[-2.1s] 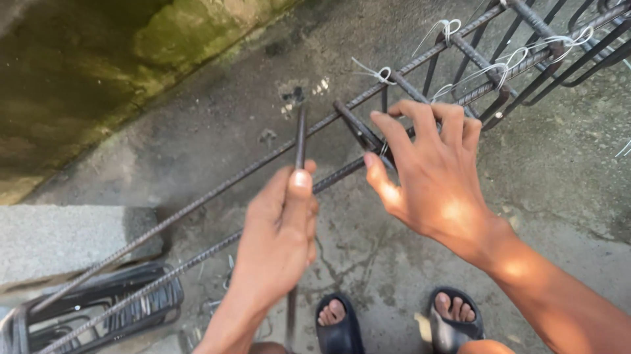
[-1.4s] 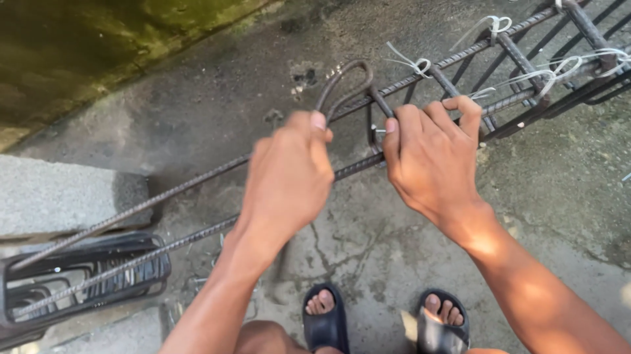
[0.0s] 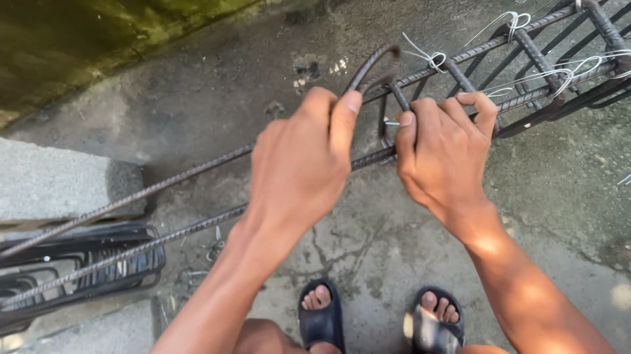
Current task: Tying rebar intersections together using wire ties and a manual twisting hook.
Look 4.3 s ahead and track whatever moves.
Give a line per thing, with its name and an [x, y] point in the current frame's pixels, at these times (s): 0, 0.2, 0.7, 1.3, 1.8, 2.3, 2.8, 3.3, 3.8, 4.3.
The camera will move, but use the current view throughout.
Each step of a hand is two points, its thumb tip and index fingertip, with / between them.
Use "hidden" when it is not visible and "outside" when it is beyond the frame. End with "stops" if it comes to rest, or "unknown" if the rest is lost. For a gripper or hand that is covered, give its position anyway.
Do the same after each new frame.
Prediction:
steel rebar twisting hook with loop handle: [320, 133] [306, 97] [310, 143] [319, 166] [309, 135] [238, 99] [305, 148] [238, 166] [246, 180] [252, 167]
left hand: [349, 102]/[332, 130] [306, 132]/[297, 78] [311, 156]/[320, 137] [318, 150]/[343, 142] [301, 124]/[327, 107] [236, 119]/[246, 84] [299, 166]/[316, 160] [228, 186]/[227, 166] [230, 201]/[257, 177] [268, 164]/[250, 155]
right hand: [410, 111]/[409, 119] [412, 119]/[407, 120] [409, 118]/[408, 122] [416, 126]/[413, 125] [433, 135]/[428, 135] [420, 146]/[424, 135] [412, 160]/[418, 153] [415, 156]/[419, 147] [422, 152]/[428, 148] [436, 148]/[440, 145]

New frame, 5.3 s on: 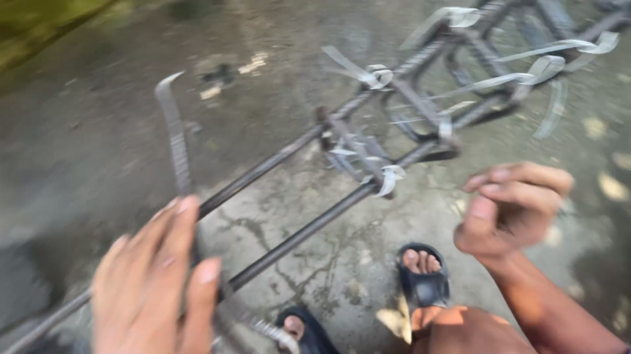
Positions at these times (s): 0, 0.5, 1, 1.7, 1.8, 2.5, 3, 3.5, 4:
steel rebar twisting hook with loop handle: [197, 236] [156, 229] [157, 235] [203, 231] [203, 230] [195, 271] [191, 293] stops
thin silver tie wire: hidden hidden hidden hidden hidden hidden [346, 172] [321, 218] [236, 105]
left hand: [216, 270]/[190, 211] [185, 289]/[151, 231] [191, 291]/[159, 230] [226, 258]/[202, 208] [225, 259]/[205, 209] [201, 305]/[144, 239] [92, 292]/outside [56, 322]/[38, 314] [82, 344]/[85, 310]
right hand: [488, 192]/[500, 186] [527, 131]/[536, 139] [534, 126]/[532, 126] [554, 119]/[548, 124] [588, 139]/[576, 140] [595, 113]/[570, 123] [480, 283]/[489, 274] [513, 284]/[500, 268] [417, 216]/[396, 199]

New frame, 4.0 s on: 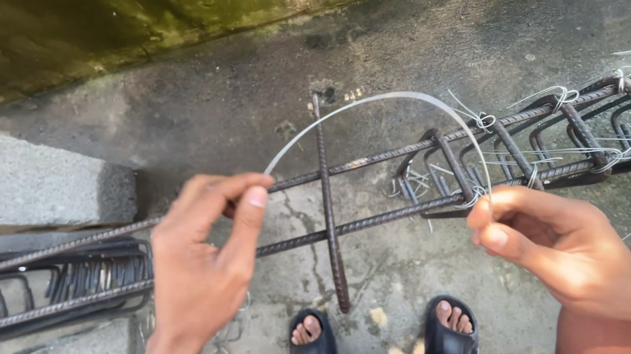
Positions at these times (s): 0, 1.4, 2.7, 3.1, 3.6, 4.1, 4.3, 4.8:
thin silver tie wire: [404, 94] [484, 129] [479, 177] [489, 245] [498, 240] [454, 255] [450, 257] [467, 247]
left hand: [260, 200]/[266, 183] [376, 252]/[373, 242] [405, 304]/[399, 302] [434, 315]/[425, 315] [432, 316]/[425, 316] [444, 288]/[433, 298] [432, 282]/[424, 287] [439, 315]/[419, 292]
right hand: [495, 240]/[478, 221] [392, 250]/[392, 235] [486, 183]/[450, 212] [558, 168]/[529, 232] [562, 160]/[522, 222] [500, 184]/[462, 235] [502, 192]/[457, 238] [555, 186]/[494, 223]

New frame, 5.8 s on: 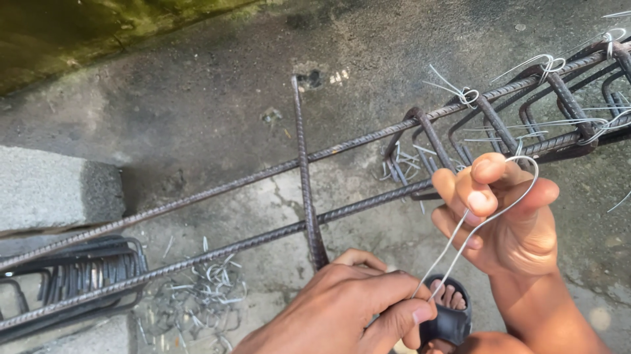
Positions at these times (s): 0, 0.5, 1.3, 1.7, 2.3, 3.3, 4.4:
thin silver tie wire: [467, 224] [465, 225] [454, 227] [445, 227] [442, 197] [467, 235] [423, 228]
left hand: [420, 315]/[420, 319] [423, 309]/[409, 325] [415, 304]/[410, 309] [410, 289]/[401, 303] [392, 267]/[393, 243] [391, 294]/[403, 293] [359, 266]/[377, 215]
right hand: [549, 190]/[484, 173] [532, 189]/[481, 186] [511, 180]/[483, 171] [486, 180]/[464, 175] [464, 174]/[459, 154] [543, 211]/[507, 187] [442, 182]/[447, 149]

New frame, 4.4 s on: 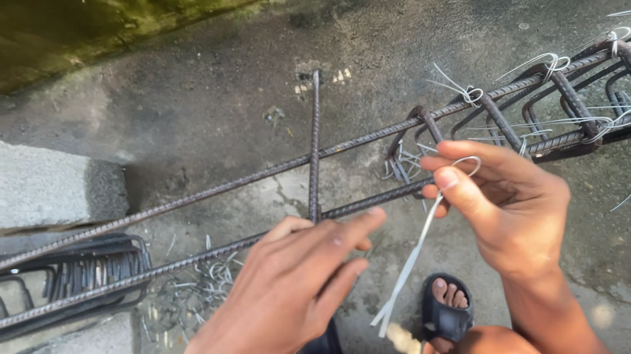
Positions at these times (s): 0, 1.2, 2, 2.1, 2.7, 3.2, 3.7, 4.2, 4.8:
steel rebar twisting hook with loop handle: [314, 192] [314, 192] [314, 192] [314, 192] [309, 187] [332, 175] [320, 185] [321, 160] [322, 159]
thin silver tie wire: [426, 228] [367, 258] [345, 226] [340, 222] [539, 118] [500, 33] [507, 30] [516, 26] [509, 26]
left hand: [361, 266]/[378, 214] [383, 274]/[381, 263] [373, 237]/[368, 239] [373, 236]/[363, 245] [313, 214]/[296, 216] [284, 225]/[285, 209] [292, 216]/[285, 197] [313, 185]/[317, 148] [319, 179]/[313, 145]
right hand: [444, 182]/[450, 149] [384, 248]/[374, 231] [381, 255]/[358, 209] [371, 278]/[358, 212] [504, 141]/[512, 125] [481, 50]/[494, 47] [516, 5]/[490, 26] [509, 18]/[492, 21] [508, 24]/[495, 26]

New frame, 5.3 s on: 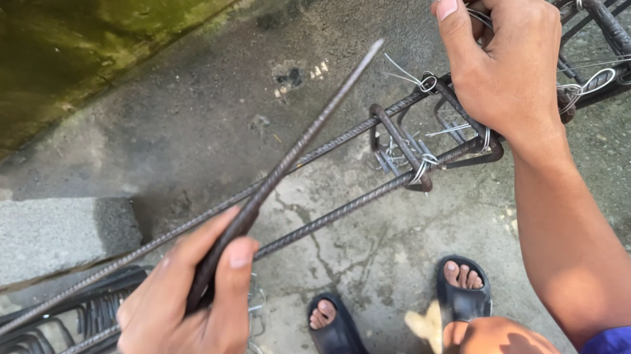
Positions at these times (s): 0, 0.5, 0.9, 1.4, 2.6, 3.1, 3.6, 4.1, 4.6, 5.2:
steel rebar twisting hook with loop handle: [266, 189] [282, 201] [317, 234] [233, 242] [257, 160] [246, 145] [233, 147] [201, 151] [203, 155] [206, 157]
thin silver tie wire: [475, 15] [471, 8] outside outside [445, 32] [444, 26] [411, 69] [381, 90] [390, 91] [408, 99]
left hand: [247, 239]/[227, 217] [245, 263]/[233, 243] [282, 281]/[275, 251] [252, 256]/[247, 228] [292, 148]/[286, 147] [286, 130]/[283, 134] [267, 142]/[268, 126] [229, 154]/[228, 135] [232, 158]/[229, 138] [234, 160]/[234, 140]
right hand: [444, 2]/[451, 19] outside/[446, 2] [463, 2]/[451, 10] outside [430, 73]/[438, 72] [424, 64]/[439, 61] [372, 24]/[362, 44] [377, 85]/[388, 93] [388, 84]/[396, 90] [393, 75]/[396, 38]

